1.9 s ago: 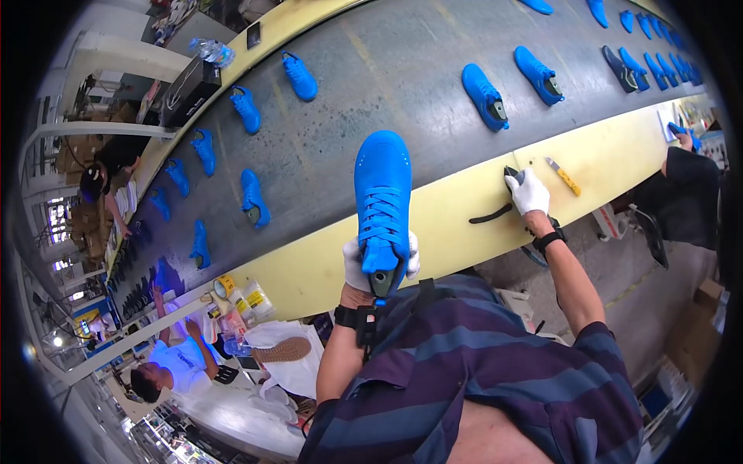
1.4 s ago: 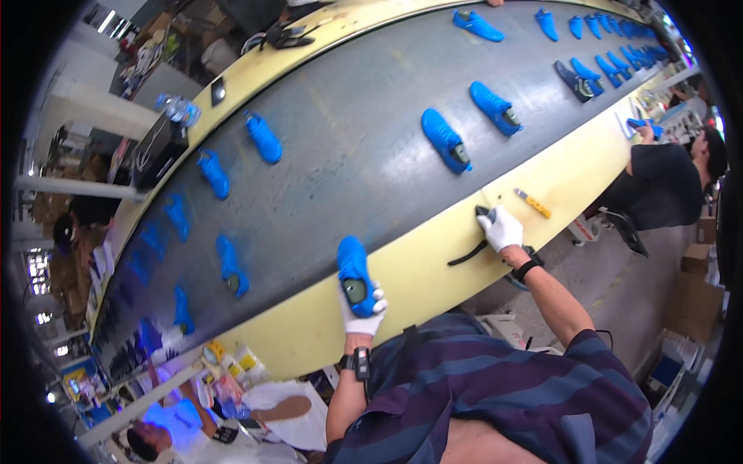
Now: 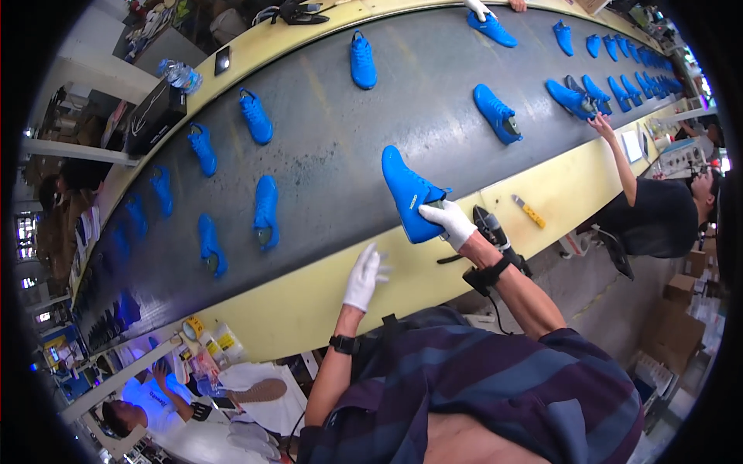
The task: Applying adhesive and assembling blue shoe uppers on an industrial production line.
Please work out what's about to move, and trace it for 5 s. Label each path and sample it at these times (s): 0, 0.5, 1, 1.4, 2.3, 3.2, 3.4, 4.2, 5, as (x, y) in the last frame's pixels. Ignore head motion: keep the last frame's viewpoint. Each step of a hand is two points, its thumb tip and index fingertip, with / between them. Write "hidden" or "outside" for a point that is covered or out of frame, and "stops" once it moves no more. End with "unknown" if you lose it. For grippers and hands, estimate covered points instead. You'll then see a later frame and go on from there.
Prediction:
blue lace-up shoe: (411, 195) (396, 255) (398, 279) (405, 287) (417, 248) (421, 246) (416, 267) (413, 271) (422, 262)
left hand: (373, 253)/(375, 244) (369, 261)/(400, 251) (363, 275)/(403, 285) (387, 264)/(411, 278) (387, 270)/(377, 256) (407, 271)/(398, 258) (400, 274)/(398, 272) (397, 255)/(421, 258) (403, 248)/(427, 249)
right hand: (422, 208)/(415, 199) (425, 306)/(418, 260) (429, 314)/(424, 300) (425, 281)/(423, 266) (404, 268)/(407, 262) (405, 273)/(405, 267) (416, 271)/(414, 266) (477, 238)/(485, 230) (473, 269)/(488, 262)

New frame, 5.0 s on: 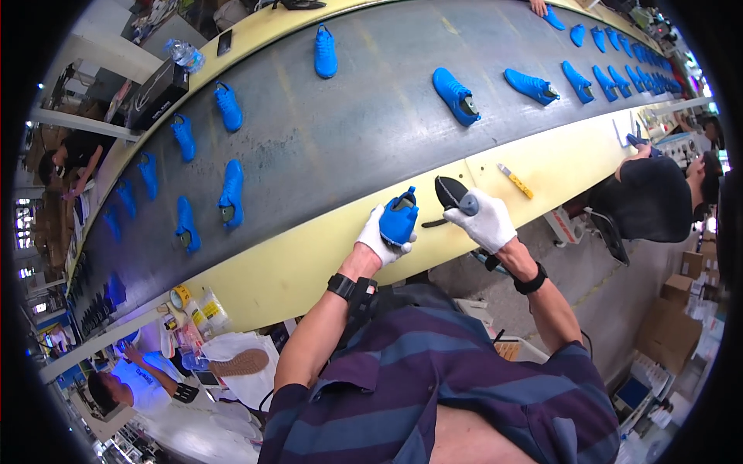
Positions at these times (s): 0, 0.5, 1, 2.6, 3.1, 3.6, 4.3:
blue lace-up shoe: (398, 218) (378, 222) (327, 204) (247, 178) stops
blue lace-up shoe: (455, 96) (455, 96) (455, 96) (425, 74) (401, 75) (359, 167) (379, 195)
left hand: (379, 205)/(403, 206) (365, 208)/(392, 211) (315, 220)/(364, 198) (296, 259)/(314, 255) (327, 223)/(338, 221) (395, 220)/(390, 205) (380, 240)/(369, 218)
right hand: (445, 216)/(462, 211) (437, 203)/(452, 199) (454, 180)/(465, 177) (444, 122)/(458, 107) (412, 121)/(412, 123) (378, 236)/(386, 205) (382, 235)/(385, 221)

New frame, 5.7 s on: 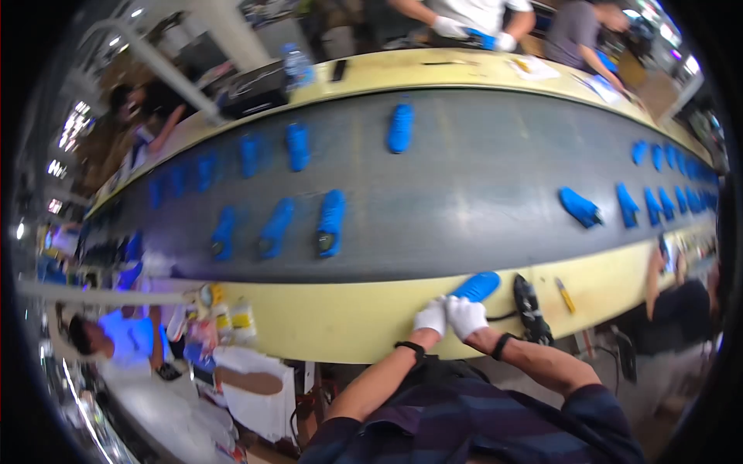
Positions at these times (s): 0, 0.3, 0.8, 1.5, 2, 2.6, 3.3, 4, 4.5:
blue lace-up shoe: (471, 291) (470, 292) (490, 304) (480, 308) (464, 313) (437, 318) (431, 319) (443, 311) (472, 315)
small black handheld iron: (531, 309) (531, 309) (531, 309) (531, 309) (531, 309) (520, 297) (462, 296) (510, 292) (514, 299)
left hand: (444, 308)/(440, 306) (455, 316)/(448, 287) (471, 328)/(468, 305) (473, 318)/(481, 323) (460, 309)/(463, 320) (435, 312)/(435, 325) (436, 308)/(430, 324) (433, 307)/(438, 321) (455, 322)/(468, 327)
right hand: (452, 308)/(455, 304) (470, 328)/(467, 317) (507, 304)/(492, 297) (498, 319)/(486, 298) (489, 317)/(479, 307) (512, 289)/(521, 287) (446, 297)/(459, 297) (497, 294)/(507, 290) (503, 295)/(514, 292)

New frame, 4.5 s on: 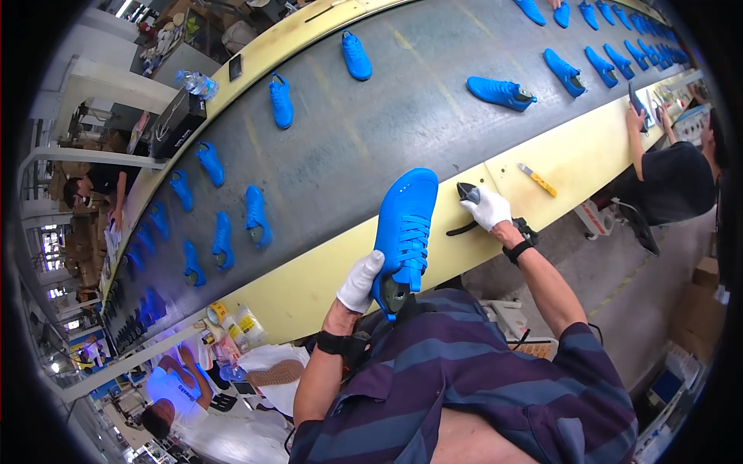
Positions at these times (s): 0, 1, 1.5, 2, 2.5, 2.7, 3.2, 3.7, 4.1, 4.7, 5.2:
blue lace-up shoe: (404, 238) (402, 254) (401, 255) (406, 251) (404, 247) (401, 249) (386, 249) (405, 239) (405, 237) (382, 240) (322, 209)
small black handheld iron: (478, 203) (437, 216) (435, 220) (470, 208) (476, 205) (476, 205) (478, 204) (428, 235) (451, 214) (481, 202) (492, 206)
left hand: (376, 252)/(413, 251) (400, 241)/(399, 259) (404, 242)/(401, 259) (391, 249)/(407, 261) (367, 261)/(408, 265) (366, 262)/(406, 268) (365, 239)/(402, 250) (394, 220)/(418, 232) (390, 222)/(415, 235) (367, 231)/(396, 245) (306, 220)/(341, 224)
right hand: (464, 203)/(476, 195) (425, 229)/(440, 220) (422, 235)/(436, 226) (457, 213)/(470, 207) (461, 204)/(475, 197) (460, 205)/(475, 199) (463, 203)/(476, 198) (418, 260)/(437, 243) (437, 235)/(457, 225) (465, 207)/(479, 200) (481, 199)/(493, 194)

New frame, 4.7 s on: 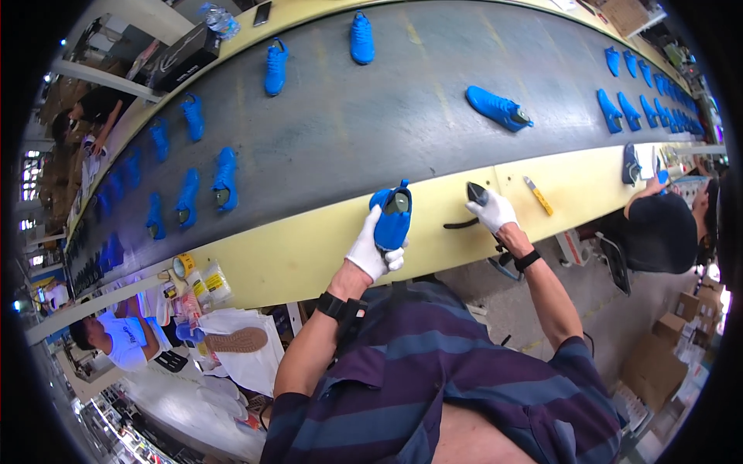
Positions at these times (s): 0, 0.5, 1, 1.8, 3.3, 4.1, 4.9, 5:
blue lace-up shoe: (391, 218) (326, 174) (290, 149) stops
blue lace-up shoe: (498, 108) (498, 108) (498, 108) (471, 114) (431, 203) (428, 203) (420, 205) (427, 205)
small black handheld iron: (485, 203) (492, 212) (489, 209) (491, 220) stops
left hand: (374, 206)/(401, 226) (306, 183)/(343, 195) (322, 213)/(336, 211) (380, 229)/(369, 237) (402, 232)/(396, 218) (401, 227)/(393, 216) (393, 204)/(387, 208) (399, 203)/(390, 214)
right hand: (468, 205)/(481, 202) (482, 201)/(494, 199) (476, 197)/(487, 188) (469, 130)/(486, 120) (405, 223)/(408, 213) (398, 222)/(402, 218) (419, 210)/(416, 223) (415, 205)/(411, 217)

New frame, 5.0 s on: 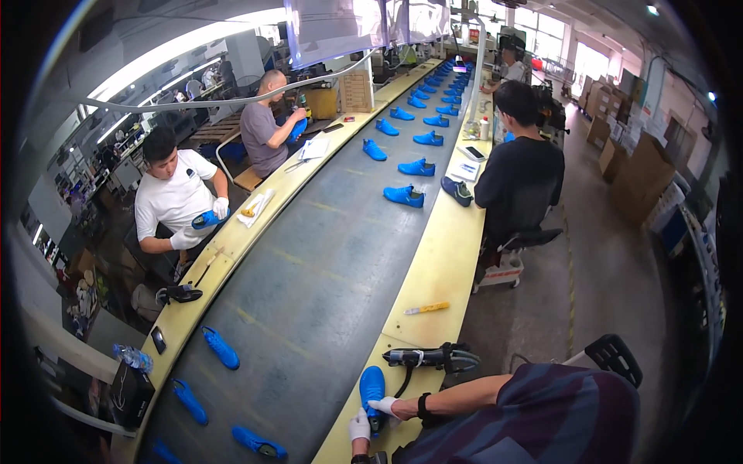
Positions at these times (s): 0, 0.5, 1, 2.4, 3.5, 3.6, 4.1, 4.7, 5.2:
blue lace-up shoe: (373, 396) (360, 419) (335, 426) (344, 450) (360, 416) (361, 416) (364, 418) (372, 419) (364, 444)
small black handheld iron: (418, 357) (418, 357) (418, 357) (418, 357) (375, 392) (375, 389) (370, 393) (380, 387) (404, 353)
left hand: (361, 409)/(365, 419) (352, 422)/(368, 419) (319, 441)/(339, 429) (335, 456)/(356, 437) (342, 420)/(358, 407) (342, 420)/(358, 408) (364, 415)/(373, 408) (350, 420)/(371, 410) (352, 451)/(368, 441)
right hand: (365, 405)/(375, 410) (362, 423)/(369, 429) (362, 438)/(357, 434) (384, 425)/(379, 425) (373, 409)/(381, 395) (374, 408)/(381, 394) (370, 411)/(377, 395) (377, 406)/(385, 390) (388, 358)/(391, 346)

